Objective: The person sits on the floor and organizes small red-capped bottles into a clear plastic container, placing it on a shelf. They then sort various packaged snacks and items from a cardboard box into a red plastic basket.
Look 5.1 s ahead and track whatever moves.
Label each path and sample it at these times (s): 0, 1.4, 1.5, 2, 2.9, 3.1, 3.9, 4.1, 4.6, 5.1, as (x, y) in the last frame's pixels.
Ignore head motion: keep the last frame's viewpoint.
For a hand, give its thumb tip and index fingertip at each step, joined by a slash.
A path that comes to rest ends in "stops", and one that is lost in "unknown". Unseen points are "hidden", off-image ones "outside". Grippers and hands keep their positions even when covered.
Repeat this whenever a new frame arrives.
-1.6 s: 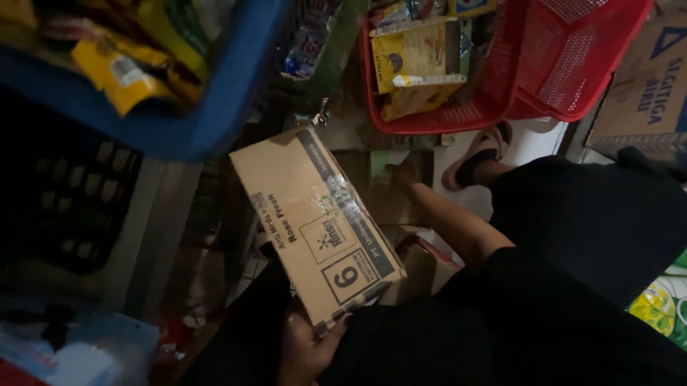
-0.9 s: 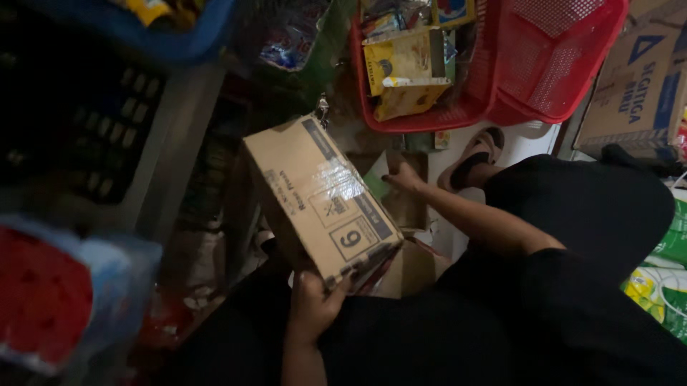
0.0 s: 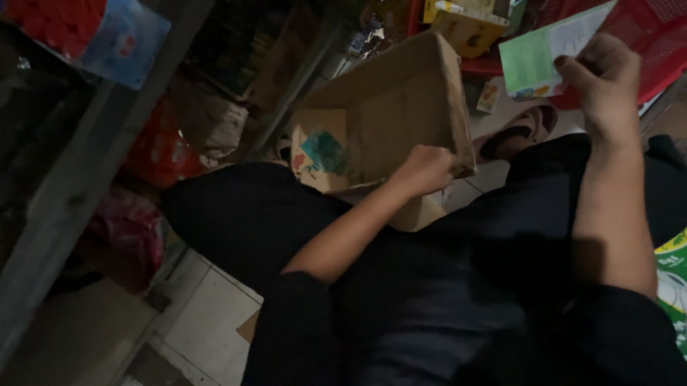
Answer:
open Rinso cardboard box: (378, 118) (403, 114) (415, 109) (413, 112) (404, 116) (406, 116) (405, 118) (400, 102) (390, 102) (388, 104)
green and white fruit-print packet: (547, 51) (561, 51) (562, 49) (548, 55) (517, 70) (495, 65) (403, 96) (390, 73) (387, 77) (384, 74)
left hand: (447, 174)/(441, 171) (476, 199)/(472, 196) (477, 201)/(474, 201) (476, 188)/(471, 190) (475, 191)/(472, 194) (479, 191)/(476, 195) (415, 177)/(420, 171) (376, 169)/(382, 168) (373, 165)/(379, 166) (377, 161)/(383, 160)
right hand: (563, 63)/(571, 68) (572, 61)/(579, 61) (574, 61)/(580, 58) (561, 62)/(567, 62) (529, 81)/(536, 70) (492, 101)/(492, 83) (496, 113)/(505, 119) (495, 110)/(502, 119) (486, 111)/(487, 106) (468, 129)/(470, 120)

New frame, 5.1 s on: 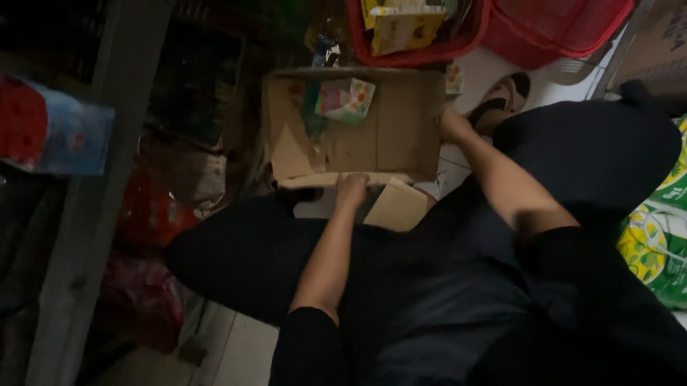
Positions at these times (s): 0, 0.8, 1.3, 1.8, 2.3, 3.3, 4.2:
green and white fruit-print packet: (345, 100) (367, 111) stops
green and white fruit-print packet: (453, 78) hidden hidden hidden (511, 42) (347, 149) (347, 149)
red plastic basket of packets: (416, 24) (416, 24) (416, 24) (416, 24) (416, 24) outside outside
left hand: (360, 181)/(365, 178) (324, 125)/(305, 105) (342, 127)/(324, 106) (356, 104)/(336, 78) (342, 108)/(329, 79) (356, 97)/(340, 77) (352, 98)/(338, 83)
right hand: (437, 130)/(437, 120) (450, 75)/(460, 73) (444, 76)/(455, 77) (455, 59)/(475, 55) (516, 37)/outside outside outside

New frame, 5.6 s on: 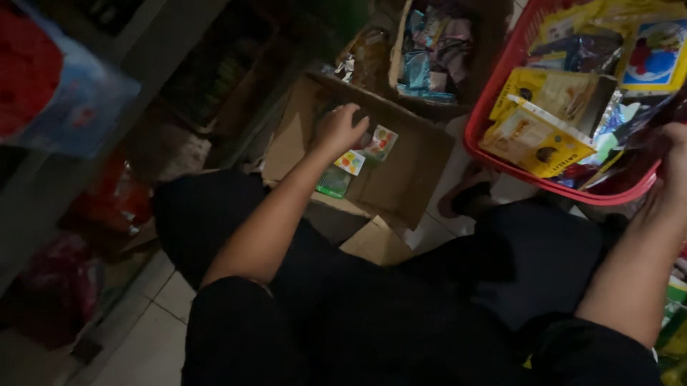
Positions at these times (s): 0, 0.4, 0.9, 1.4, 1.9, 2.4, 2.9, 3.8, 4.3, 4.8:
open Rinso cardboard box: (360, 153) (360, 153) (360, 153) (369, 152) (376, 163) (358, 170) (358, 170) hidden hidden hidden
red plastic basket of packets: (585, 91) (600, 100) (587, 110) (575, 119) (583, 115) (534, 110) (447, 143) (345, 132) (341, 140) (340, 145)
left hand: (368, 119)/(357, 107) (364, 124)/(355, 112) (369, 121)/(353, 90) (313, 109)/(302, 109) (296, 142)/(286, 130) (360, 129)/(364, 124) (358, 193)/(350, 201) (315, 197)/(320, 209) (303, 210)/(309, 220) (333, 218)/(343, 228)
right hand: (639, 129)/(649, 114) (647, 138)/(661, 123) unknown

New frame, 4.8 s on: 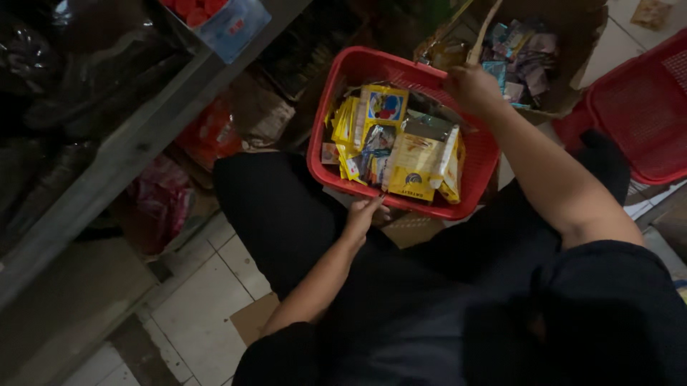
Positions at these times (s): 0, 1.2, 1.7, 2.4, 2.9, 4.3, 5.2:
bunch of blue Molto sachets: hidden hidden hidden (380, 67) (379, 62) (429, 85) (434, 78)
white and yellow jelly powder packet: hidden hidden hidden hidden hidden (394, 67) (371, 51)
left hand: (378, 197)/(384, 210) (400, 95)/(401, 90) (399, 89)/(396, 85) (375, 85)/(370, 74) (376, 80)/(375, 71) (395, 82)/(406, 81) (359, 59)/(365, 61)
right hand: (445, 84)/(449, 79) (427, 105)/(422, 97) (413, 112)/(411, 101) (397, 106)/(394, 107) (380, 158)/(371, 146) (446, 72)/(443, 59) (459, 58)/(452, 59)

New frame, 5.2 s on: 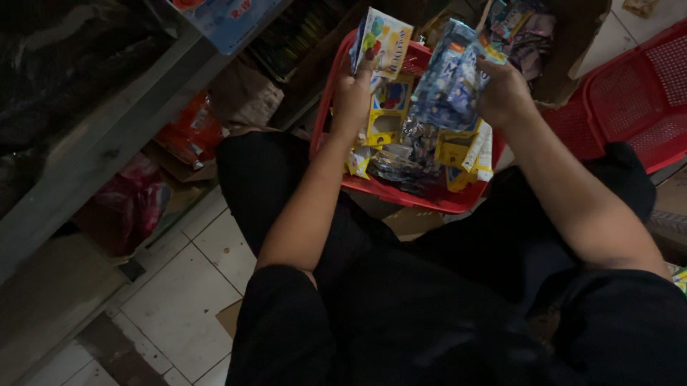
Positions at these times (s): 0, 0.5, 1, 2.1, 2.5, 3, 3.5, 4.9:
bunch of blue Molto sachets: (451, 78) (465, 85) (440, 103) (407, 92) (388, 90) (398, 99) (399, 98) (446, 123)
white and yellow jelly powder packet: (384, 44) (395, 76) (394, 94) stops
left hand: (370, 54)/(374, 53) (379, 72)/(383, 77) (401, 77)/(401, 75) (400, 100)/(416, 86) (367, 65)/(385, 56) (388, 69)/(404, 67) (392, 66)/(407, 66) (433, 106)/(451, 104)
right hand: (482, 59)/(472, 58) (483, 63)/(469, 65) (465, 77)/(464, 67) (424, 121)/(412, 113) (449, 97)/(409, 131) (410, 180)/(402, 170) (447, 142)/(445, 139) (494, 90)/(495, 68)

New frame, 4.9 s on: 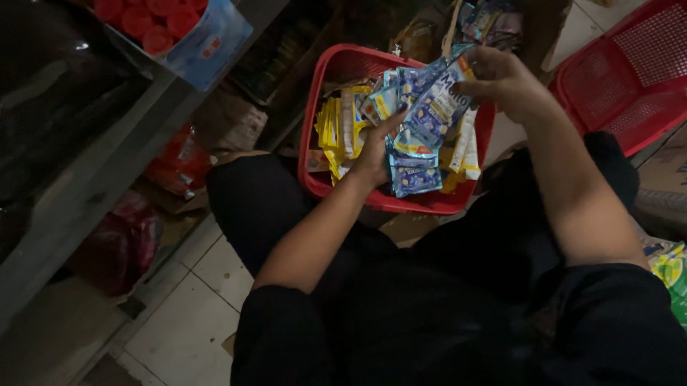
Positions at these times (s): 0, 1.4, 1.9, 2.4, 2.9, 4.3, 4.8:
left hand: (401, 112)/(420, 107) (407, 111)/(421, 115) (406, 118)/(417, 116) (410, 122)/(417, 121) (410, 117)/(415, 110) (412, 113)/(415, 97) (418, 115)/(408, 105)
right hand: (458, 88)/(456, 67) (430, 122)/(425, 119) (436, 120)/(438, 111) (435, 129)/(439, 119) (439, 122)/(448, 111) (448, 98)/(456, 93) (448, 101)/(455, 99)

